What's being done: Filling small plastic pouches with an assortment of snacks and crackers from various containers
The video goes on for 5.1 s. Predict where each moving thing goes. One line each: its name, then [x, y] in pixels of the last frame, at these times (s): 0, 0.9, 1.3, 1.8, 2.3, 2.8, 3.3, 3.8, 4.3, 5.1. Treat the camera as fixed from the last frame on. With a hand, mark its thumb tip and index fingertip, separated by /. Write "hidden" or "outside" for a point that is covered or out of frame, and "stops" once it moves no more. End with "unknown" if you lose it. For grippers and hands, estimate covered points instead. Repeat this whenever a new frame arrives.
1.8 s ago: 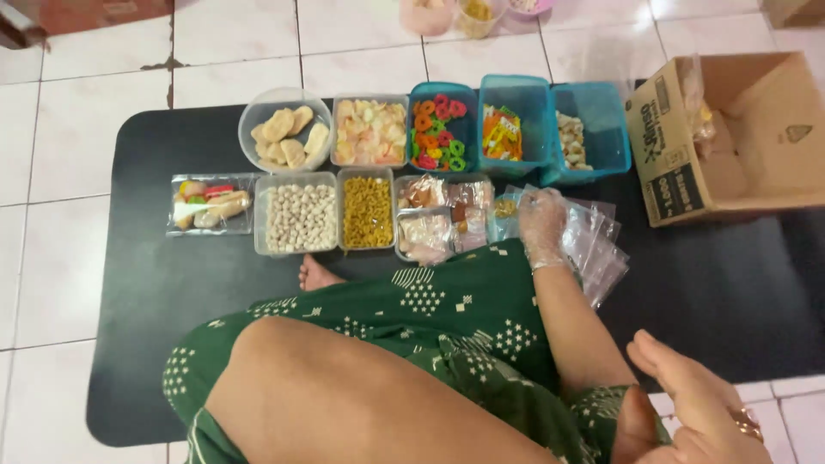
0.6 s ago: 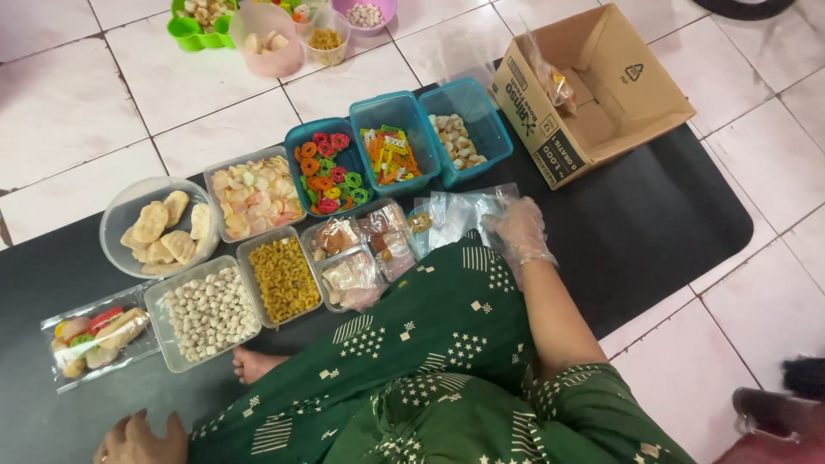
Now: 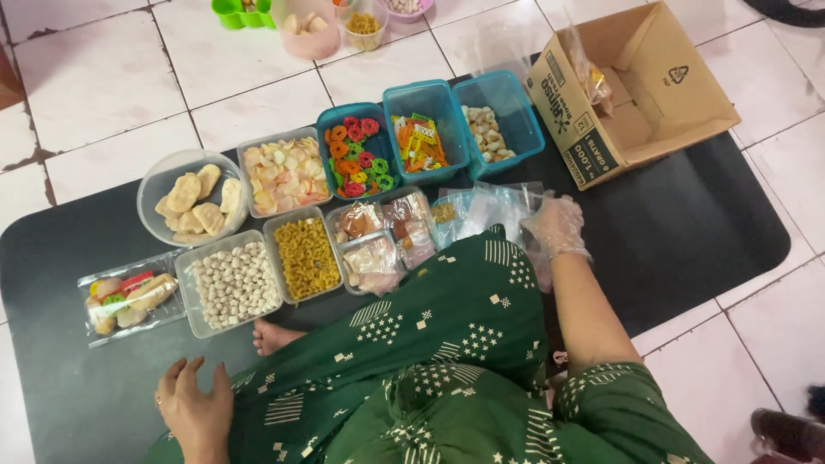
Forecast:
small packet of yellow snacks: [443, 213] [455, 200] [430, 211] [410, 213] [419, 208] stops
stack of empty clear pouches: [509, 219] [526, 221] stops
left hand: [219, 371]/[200, 361] [282, 343]/[271, 330] [285, 335]/[278, 325] [296, 326]/[290, 311] [321, 306]/[314, 293] [360, 292]/[351, 278] [364, 282]/[354, 274] [357, 273]/[343, 262] [446, 159]/[435, 154] [344, 230]/[337, 223]
right hand: [526, 216]/[546, 199] [458, 200]/[447, 190] [424, 199]/[421, 193] [416, 208]/[409, 193] [377, 266]/[368, 259] [376, 248]/[380, 240] [380, 249]/[389, 249] [381, 245]/[384, 242] [376, 254]/[382, 250] [381, 250]/[379, 248]

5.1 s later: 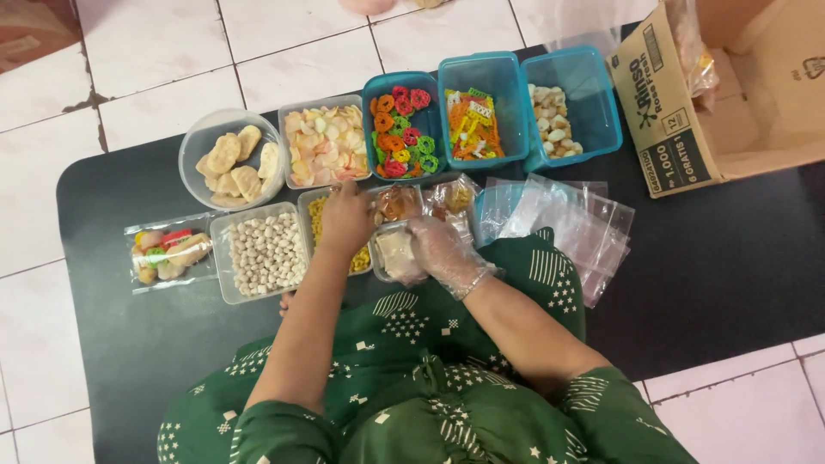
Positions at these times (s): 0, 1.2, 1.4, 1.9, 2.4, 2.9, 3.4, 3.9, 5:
small clear packet of pale snacks: [400, 251] [418, 263] [418, 257] [416, 241] [410, 255] [397, 251] stops
small white puffed snack: hidden [501, 108] [591, 94] hidden hidden hidden hidden hidden hidden
left hand: [373, 211]/[367, 202] [501, 118]/[487, 106] [541, 99]/[511, 73] [421, 242]/[415, 220] [401, 267]/[398, 255] [366, 267]/[363, 251] [303, 271]/[299, 262] [326, 266]/[323, 256] [319, 267]/[322, 262]
right hand: [409, 235]/[408, 233] [417, 258]/[406, 227] [418, 254]/[418, 221] [421, 234]/[417, 227] [417, 244]/[417, 227] [419, 233]/[418, 227] [417, 214]/[417, 210] [416, 240]/[418, 217] [514, 179]/[513, 169]

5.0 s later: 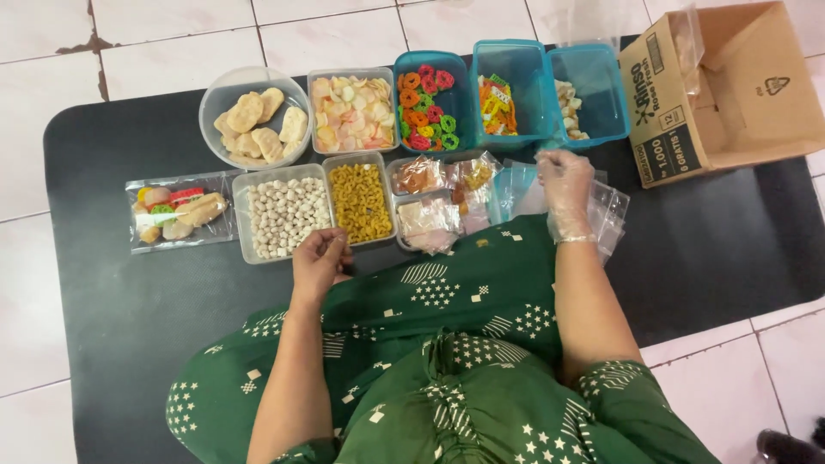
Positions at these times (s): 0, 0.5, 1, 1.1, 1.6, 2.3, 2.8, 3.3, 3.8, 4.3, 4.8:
clear plastic pouch: [586, 213] [592, 208] [584, 204] [585, 206] [580, 203] [643, 198] [473, 230] [457, 249] [465, 259] [481, 271] [475, 278]
stack of empty clear pouches: [590, 217] [582, 203] stops
left hand: [341, 238]/[343, 235] [343, 241]/[350, 249] [360, 247]/[358, 248] [358, 249]/[356, 248] [361, 251]/[358, 250] [381, 262]/[379, 253] [492, 283]/[477, 242] [470, 294]/[460, 257] [481, 307]/[461, 258] [483, 309]/[459, 259] [461, 308]/[460, 268]
right hand: [538, 163]/[538, 153] [599, 191]/[621, 184] [597, 214]/[616, 216] [598, 216]/[616, 218] [593, 210]/[615, 215] [684, 194]/[697, 193] [484, 283]/[494, 284] [462, 323]/[469, 275] [466, 323]/[474, 275] [474, 320]/[474, 302] [481, 309]/[480, 310]

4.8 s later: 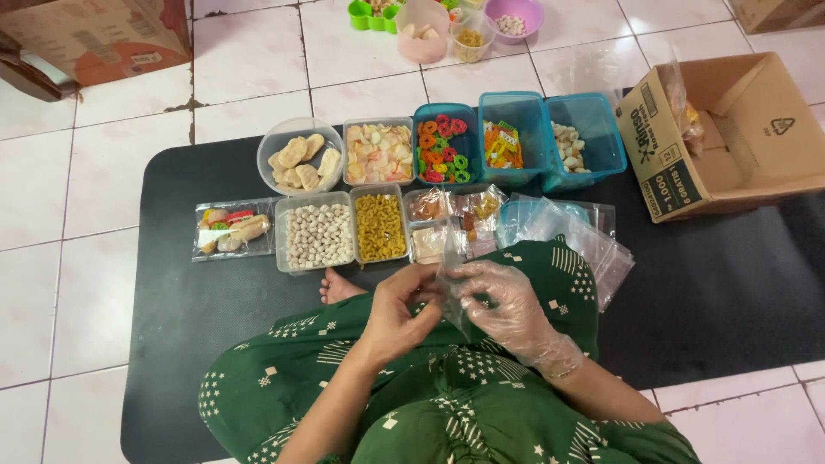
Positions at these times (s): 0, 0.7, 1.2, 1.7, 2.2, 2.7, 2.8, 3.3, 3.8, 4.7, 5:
clear plastic pouch: [450, 264] [454, 232] [445, 218] [449, 231] [446, 268] [435, 263] [436, 264] [444, 271] [444, 264] [425, 261] [414, 253]
left hand: [445, 302]/[445, 267] [443, 282]/[440, 261] [440, 275]/[425, 235] [439, 278]/[431, 230] [476, 300]/[440, 253] [477, 291]/[448, 246] [476, 288]/[450, 246] [459, 276]/[441, 243] [454, 271]/[440, 241] [452, 265]/[457, 242] [451, 266]/[469, 247]
right hand: [459, 297]/[457, 297] [434, 291]/[440, 266] [440, 278]/[443, 275] [461, 251]/[464, 251] [447, 285]/[445, 273] [460, 277]/[458, 272] [461, 274]/[462, 271] [451, 279]/[459, 249] [464, 272]/[473, 274] [464, 284]/[454, 274] [447, 289]/[431, 273]

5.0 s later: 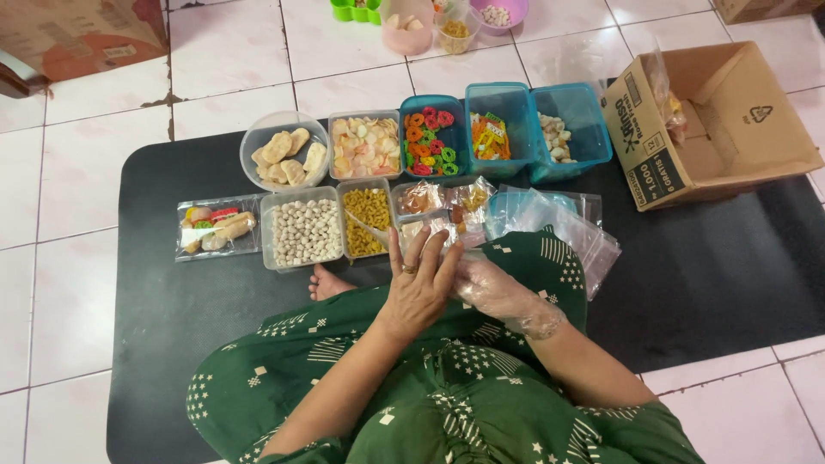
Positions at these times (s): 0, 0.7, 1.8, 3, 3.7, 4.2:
clear plastic pouch: [406, 247] [393, 229] [394, 219] [340, 232] [384, 204] [390, 207]
left hand: [443, 260]/[461, 240] [402, 229]/[409, 232] [399, 228]/[416, 221] [307, 214]/[339, 217] [348, 181]/[378, 193] [354, 186]/[388, 195]
right hand: [440, 282]/[424, 267] [424, 286]/[407, 256] [400, 266]/[406, 216] [496, 197]/[489, 190] [555, 161]/[558, 164] [563, 144]/[559, 136]

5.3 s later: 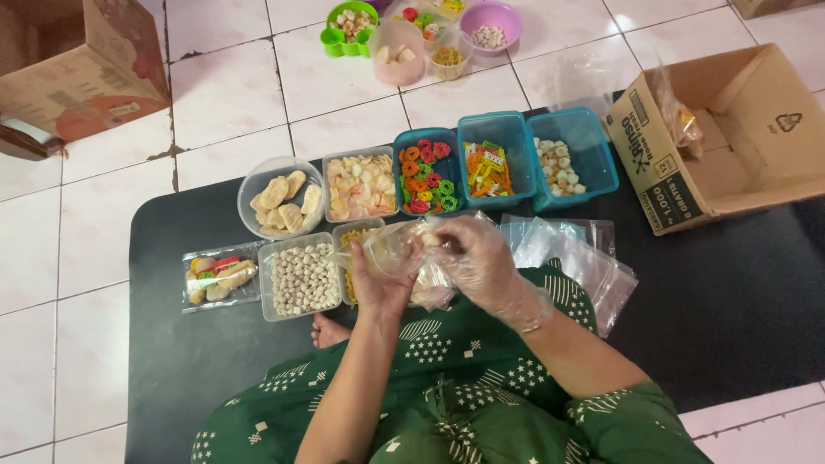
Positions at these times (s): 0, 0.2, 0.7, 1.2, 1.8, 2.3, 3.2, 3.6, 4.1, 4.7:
small white puffed snack: [431, 238] [414, 248] hidden hidden hidden hidden hidden hidden hidden hidden
white and brown puffed snack: hidden hidden hidden hidden hidden hidden hidden [566, 152] [415, 265] [563, 154]
left hand: [350, 239]/[385, 236] [349, 240]/[382, 236] [348, 238]/[384, 234] [355, 233]/[394, 236] [359, 236]/[396, 244] [362, 235]/[398, 245] [360, 238]/[397, 246] [360, 235]/[398, 244] [353, 240]/[391, 244] [362, 239]/[400, 247]
right hand: [429, 245]/[434, 227] [409, 254]/[415, 244] [550, 150]/[558, 143] [557, 185]/[562, 186] [557, 184]/[565, 181] [561, 184]/[564, 182] [559, 173]/[568, 181] [562, 155]/[568, 155] [413, 269]/[422, 253] [559, 159]/[562, 157]

